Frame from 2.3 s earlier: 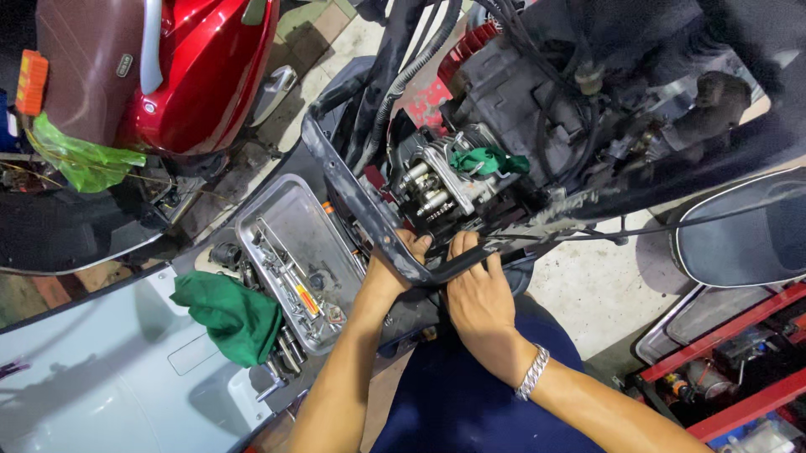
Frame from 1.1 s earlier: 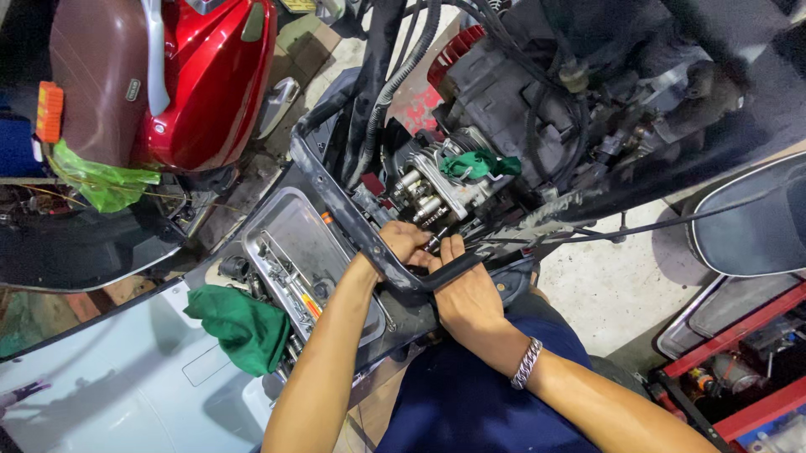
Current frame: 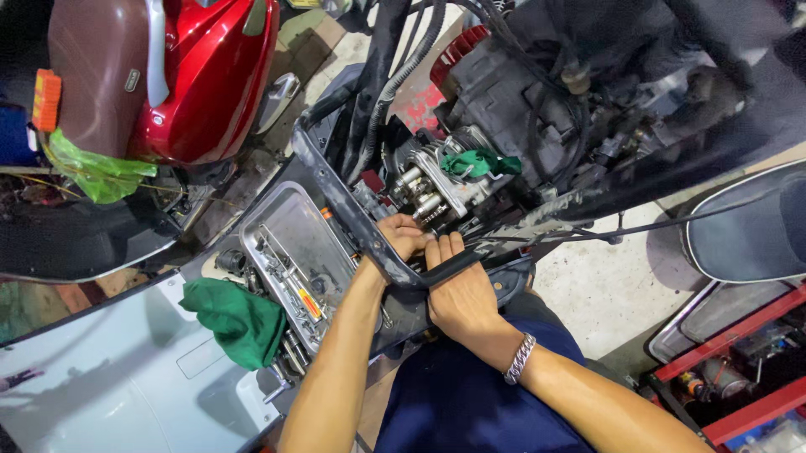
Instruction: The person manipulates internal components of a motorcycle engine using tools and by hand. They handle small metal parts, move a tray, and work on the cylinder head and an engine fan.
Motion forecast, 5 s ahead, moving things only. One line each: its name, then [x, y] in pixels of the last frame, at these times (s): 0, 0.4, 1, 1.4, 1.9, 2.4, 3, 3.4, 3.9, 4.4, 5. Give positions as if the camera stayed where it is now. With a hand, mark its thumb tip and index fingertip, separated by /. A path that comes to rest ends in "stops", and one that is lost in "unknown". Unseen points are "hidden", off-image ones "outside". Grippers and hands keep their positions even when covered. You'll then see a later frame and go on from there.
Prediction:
left hand: [429, 234]/[423, 225] [435, 231]/[427, 248] [423, 229]/[424, 233] [427, 242]/[430, 246] [433, 243]/[432, 234] [432, 239]/[431, 237] [425, 236]/[428, 232] [421, 235]/[415, 227] [432, 242]/[435, 241] [433, 247]/[441, 233] [430, 243]/[434, 230]
right hand: [433, 282]/[430, 246] [438, 289]/[436, 242] [438, 292]/[432, 241] [438, 292]/[433, 238] [439, 291]/[436, 240] [437, 293]/[433, 237] [440, 293]/[434, 241] [447, 292]/[439, 250] [445, 298]/[440, 259] [420, 292]/[430, 252] [420, 288]/[422, 250]

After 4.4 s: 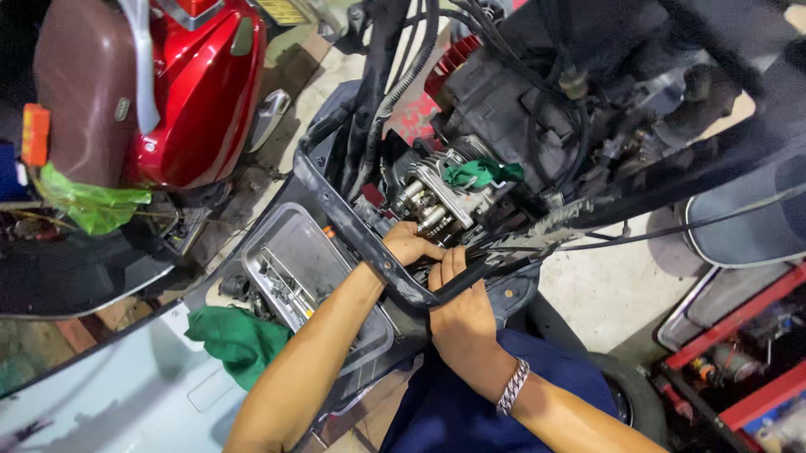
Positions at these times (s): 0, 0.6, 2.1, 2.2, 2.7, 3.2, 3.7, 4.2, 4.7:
left hand: [442, 253]/[448, 238] [438, 249]/[441, 235] [409, 215]/[406, 212] [409, 213]/[407, 211] [407, 214]/[405, 216] [411, 212]/[408, 205] [409, 216]/[403, 209] [421, 231]/[422, 249] [420, 245]/[427, 245]
right hand: [435, 301]/[441, 259] [435, 297]/[433, 258] [428, 301]/[426, 241] [429, 302]/[427, 242] [430, 303]/[427, 244] [428, 303]/[428, 250] [427, 304]/[427, 253] [428, 304]/[428, 243] [432, 303]/[428, 254]

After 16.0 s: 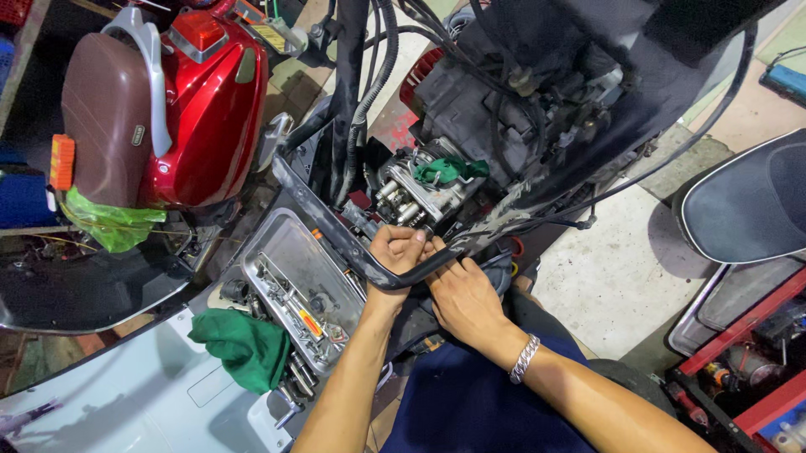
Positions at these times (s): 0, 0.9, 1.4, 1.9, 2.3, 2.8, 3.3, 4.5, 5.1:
left hand: [419, 233]/[416, 236] [394, 268]/[386, 260] [410, 236]/[406, 240] [418, 235]/[415, 240] [423, 234]/[421, 249] [425, 233]/[415, 251] [429, 239]/[415, 259] [404, 235]/[399, 230] [407, 236]/[399, 232]
right hand: [434, 298]/[422, 255] [426, 302]/[417, 260] [430, 301]/[415, 257] [430, 296]/[418, 259] [429, 298]/[418, 260] [429, 297]/[418, 258] [428, 300]/[417, 263] [423, 301]/[410, 266] [421, 303]/[407, 265]

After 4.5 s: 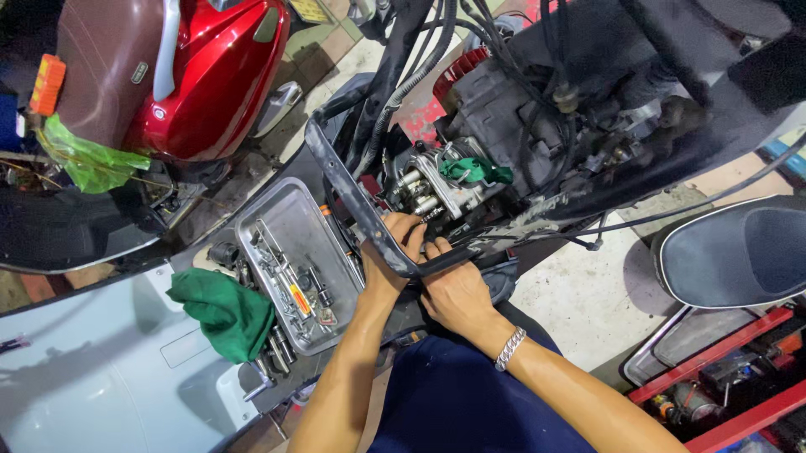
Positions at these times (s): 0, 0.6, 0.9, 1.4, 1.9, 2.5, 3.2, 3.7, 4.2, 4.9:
left hand: [421, 225]/[417, 220] [423, 227]/[416, 221] [421, 228]/[414, 220] [424, 227]/[417, 220] [424, 226]/[417, 220] [424, 226]/[417, 219] [424, 227]/[414, 222] [424, 227]/[414, 221] [426, 228]/[415, 222] [417, 248]/[408, 238]
right hand: [426, 294]/[420, 257] [424, 295]/[417, 256] [424, 296]/[418, 254] [425, 293]/[418, 256] [424, 294]/[417, 256] [423, 296]/[416, 254] [423, 294]/[418, 255] [424, 294]/[417, 256] [423, 296]/[418, 259] [440, 307]/[441, 278]

